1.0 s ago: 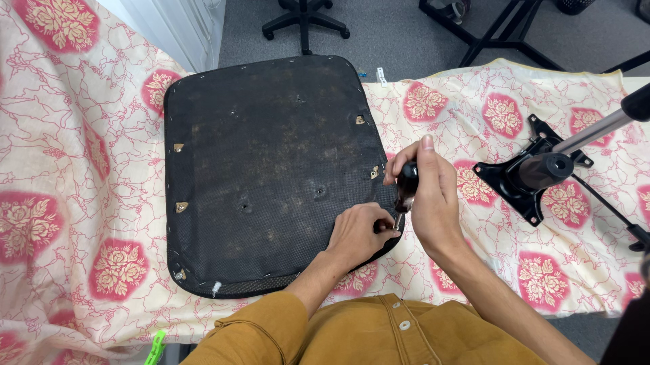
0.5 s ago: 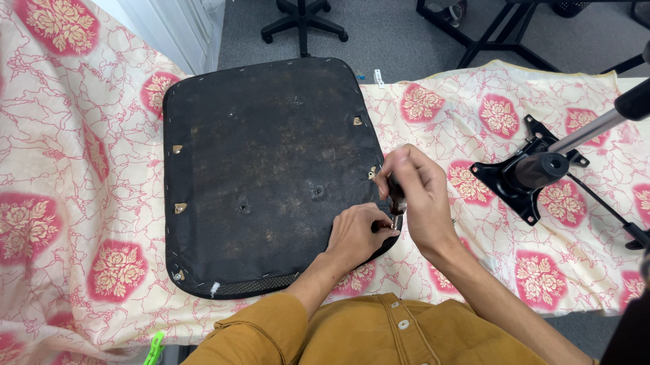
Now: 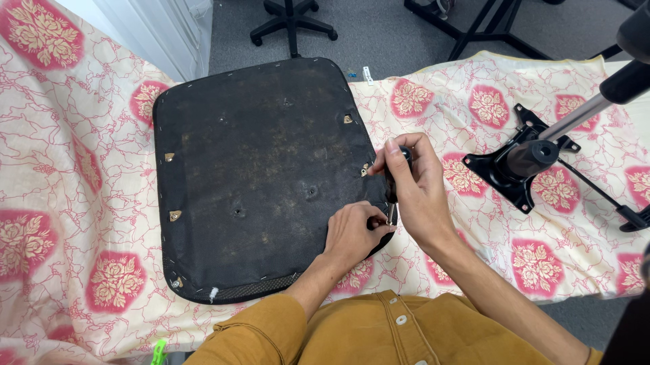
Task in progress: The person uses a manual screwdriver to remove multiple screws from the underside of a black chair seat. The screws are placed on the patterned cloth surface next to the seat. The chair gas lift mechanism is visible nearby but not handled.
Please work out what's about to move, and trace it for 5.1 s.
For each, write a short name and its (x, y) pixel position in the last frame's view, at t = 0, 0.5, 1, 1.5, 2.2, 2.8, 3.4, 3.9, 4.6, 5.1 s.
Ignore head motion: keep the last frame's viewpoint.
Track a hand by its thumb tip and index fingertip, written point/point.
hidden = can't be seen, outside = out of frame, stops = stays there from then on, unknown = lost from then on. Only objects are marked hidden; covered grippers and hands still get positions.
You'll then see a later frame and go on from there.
black-handled screwdriver: (393, 185) (388, 187) (399, 194) (414, 193) (439, 203) (470, 195) (484, 197) (446, 198) (381, 176) (370, 170)
small metal screw: (390, 223) (392, 220) (392, 220) (390, 219) (379, 208) hidden hidden hidden hidden hidden
left hand: (393, 230)/(384, 224) (390, 226)/(386, 220) (396, 227)/(385, 223) (395, 225)/(385, 223) (389, 212)/(377, 213) (413, 185)/(407, 187) (400, 187)/(399, 178) (331, 188)/(331, 177) (314, 213)/(286, 188) (343, 233)/(293, 187)
right hand: (392, 144)/(385, 151) (399, 148)/(374, 164) (400, 155)/(385, 176) (388, 169)/(399, 191) (405, 189)/(428, 218) (436, 174)/(451, 203) (451, 171)/(471, 207) (438, 165)/(437, 192) (391, 143)/(384, 152) (362, 142)/(358, 152)

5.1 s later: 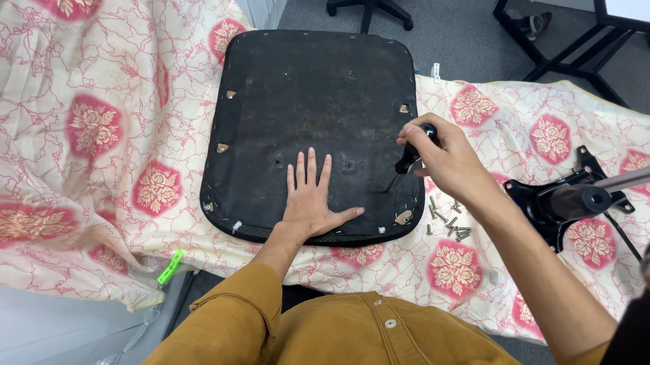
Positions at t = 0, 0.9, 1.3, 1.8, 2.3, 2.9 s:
black-handled screwdriver: (408, 158) (407, 154) (372, 126) (273, 131) (228, 115) (214, 116)
left hand: (361, 214)/(326, 156) (355, 222)/(332, 158) (347, 214)/(325, 157) (279, 151)/(275, 150) (237, 148)/(232, 146) (237, 151)/(230, 149)
right hand: (410, 127)/(402, 137) (404, 134)/(415, 139) (369, 99)/(380, 108) (258, 117)/(273, 119) (214, 101)/(229, 100) (200, 116)/(212, 112)

